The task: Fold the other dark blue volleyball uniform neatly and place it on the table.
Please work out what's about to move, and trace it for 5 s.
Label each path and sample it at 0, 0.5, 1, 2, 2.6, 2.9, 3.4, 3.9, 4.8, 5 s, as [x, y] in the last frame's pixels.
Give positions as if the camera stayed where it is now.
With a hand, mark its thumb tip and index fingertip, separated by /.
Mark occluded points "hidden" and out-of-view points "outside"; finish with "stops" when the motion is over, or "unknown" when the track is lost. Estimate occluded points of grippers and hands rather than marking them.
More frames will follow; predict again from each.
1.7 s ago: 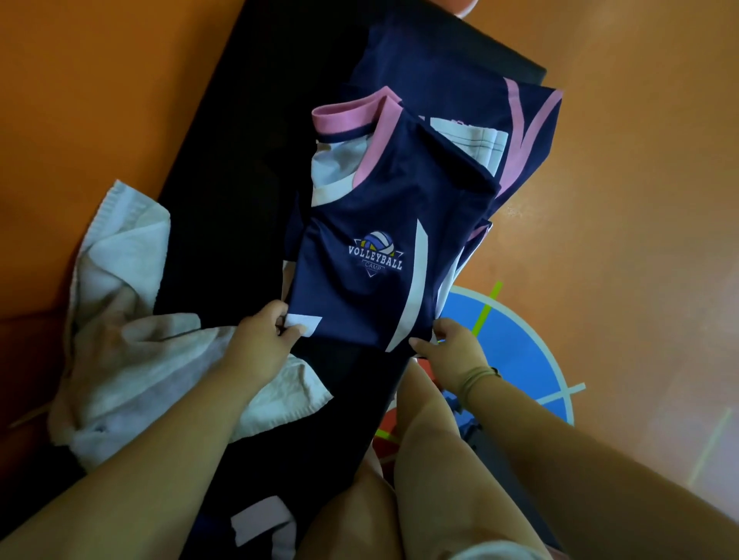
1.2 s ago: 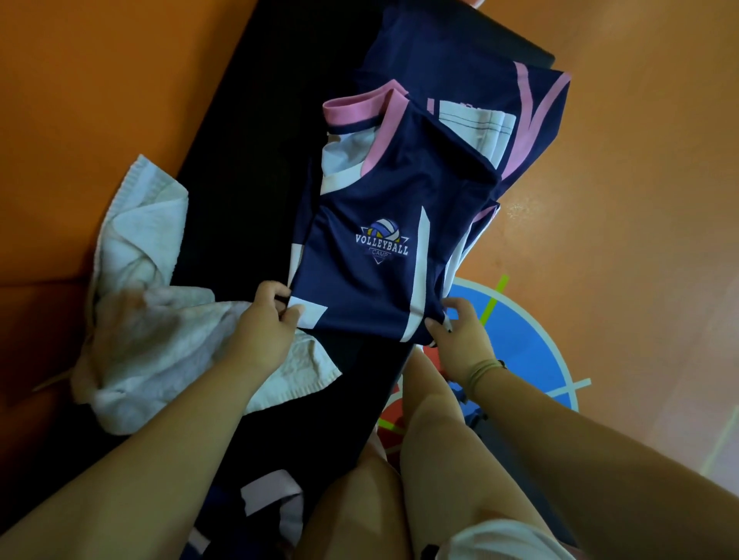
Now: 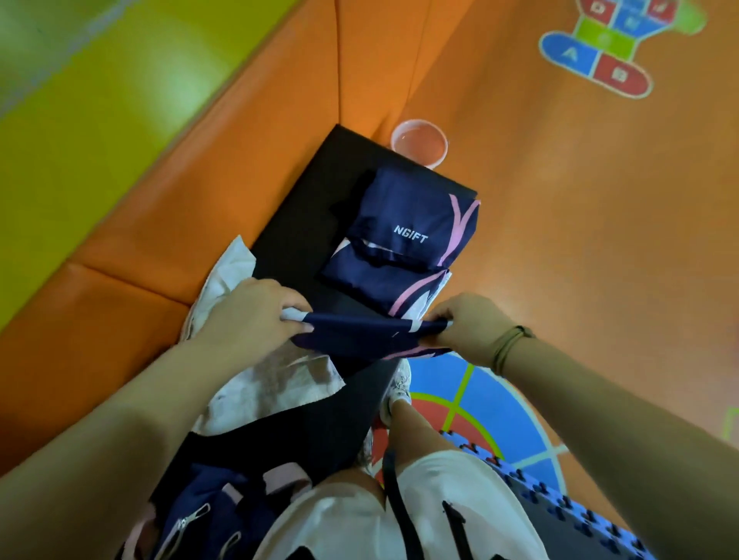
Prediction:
dark blue volleyball jersey with pink collar: [369, 336] [409, 201] [423, 219] [423, 207] [412, 221] [413, 219] [406, 240] [397, 270] [380, 295] [368, 308]
right hand: [419, 341]/[420, 337] [502, 162]/[494, 164] [465, 250]/[462, 256] [465, 200]/[470, 189] [454, 271]/[442, 241] [455, 263]/[444, 238] [452, 263]/[447, 253] [442, 278]/[444, 273] [419, 301]/[426, 297] [406, 321]/[413, 316]

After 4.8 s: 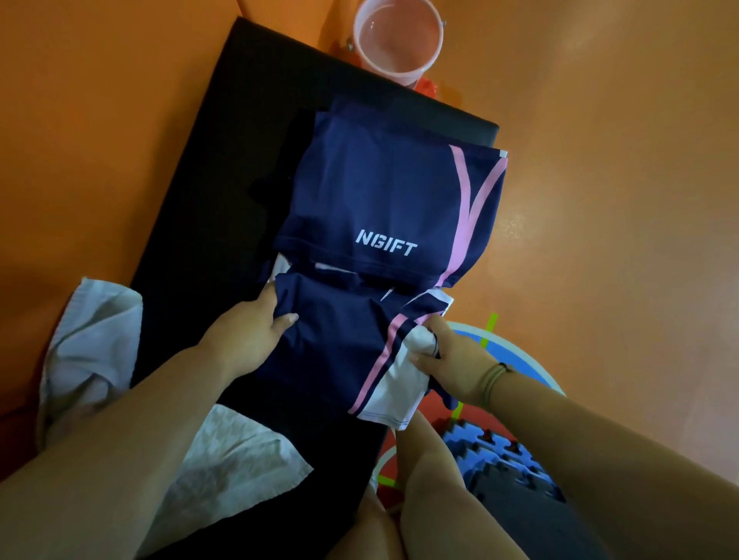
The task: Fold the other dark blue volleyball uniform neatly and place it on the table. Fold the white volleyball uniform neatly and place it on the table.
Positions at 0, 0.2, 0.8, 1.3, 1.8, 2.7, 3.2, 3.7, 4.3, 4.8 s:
dark blue volleyball jersey with pink collar: [346, 344] [328, 366] [306, 408] [311, 359] [306, 363] [285, 433] [285, 433] [285, 433] hidden hidden
left hand: [293, 308]/[274, 281] [272, 347]/[252, 326] [234, 380]/[226, 376] [251, 314]/[239, 307] [252, 409]/[237, 379] outside outside outside outside outside
right hand: [410, 351]/[421, 335] [391, 386]/[402, 367] [381, 433]/[392, 419] [389, 342]/[397, 328] [401, 373]/[393, 337] outside outside outside outside outside

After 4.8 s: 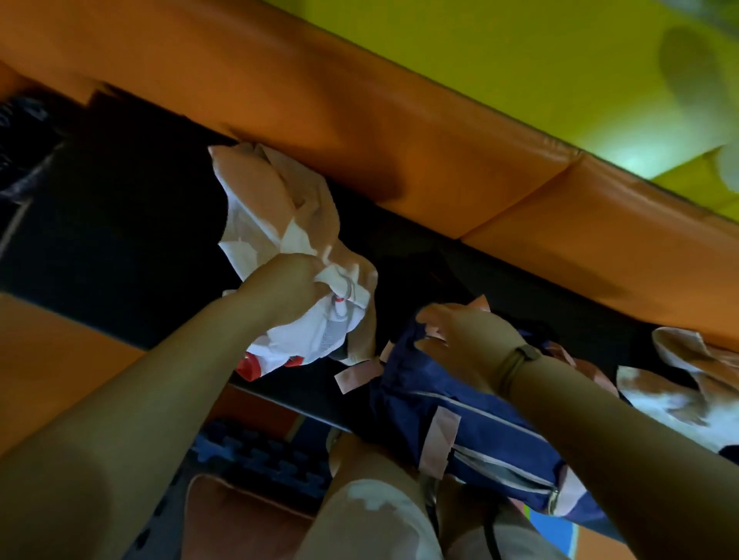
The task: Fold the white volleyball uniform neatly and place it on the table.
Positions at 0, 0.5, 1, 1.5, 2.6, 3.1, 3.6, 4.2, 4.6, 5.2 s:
white number 6 jersey with red trim: [303, 306] [397, 309] [654, 423] outside hidden outside hidden hidden hidden hidden
left hand: [328, 279]/[324, 283] [447, 188]/[468, 186] [547, 159]/[541, 28] outside unknown
right hand: [415, 333]/[411, 304] [436, 286]/[457, 291] outside unknown

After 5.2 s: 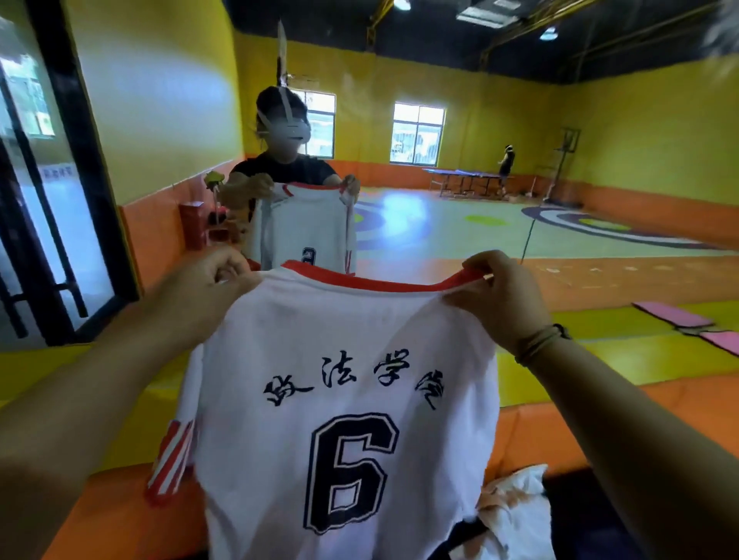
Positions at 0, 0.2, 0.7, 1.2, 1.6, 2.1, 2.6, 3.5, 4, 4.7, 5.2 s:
white number 6 jersey with red trim: [346, 433] [409, 400] [598, 381] [731, 402] outside outside outside outside outside outside outside
left hand: [260, 268]/[254, 278] [344, 228]/[330, 239] [517, 209]/[490, 225] [674, 221]/[622, 238] [691, 234]/[689, 244] [694, 267]/[688, 281] [674, 345]/[652, 364] outside outside outside outside
right hand: [444, 294]/[461, 263] [527, 249]/[560, 238] outside outside outside outside outside outside outside outside outside

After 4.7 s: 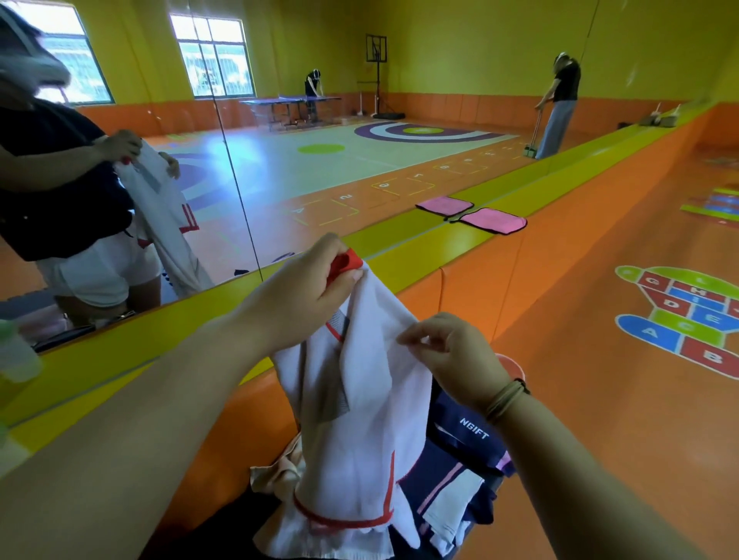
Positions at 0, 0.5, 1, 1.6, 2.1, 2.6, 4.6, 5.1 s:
white number 6 jersey with red trim: [358, 410] [328, 400] [324, 394] [354, 378] [332, 355] [345, 354] [514, 258] [473, 358]
left hand: [361, 268]/[345, 267] [376, 253]/[352, 242] [329, 234]/[304, 228] [288, 190]/[277, 200] [279, 166]/[265, 175] [280, 192]/[255, 176] [463, 206]/[463, 195] unknown
right hand: [411, 344]/[397, 342] [361, 386]/[377, 361] [376, 350]/[385, 368] [388, 321]/[415, 315] [410, 302]/[413, 312] [408, 331]/[425, 340] [631, 241]/[619, 236] unknown

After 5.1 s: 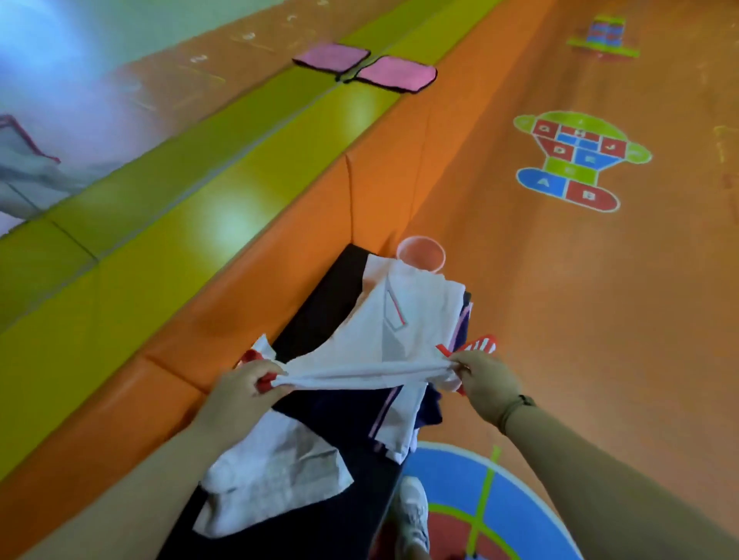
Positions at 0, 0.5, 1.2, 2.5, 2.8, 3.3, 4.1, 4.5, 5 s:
white number 6 jersey with red trim: [403, 275] [376, 371] [376, 371] [383, 376] [372, 369] stops

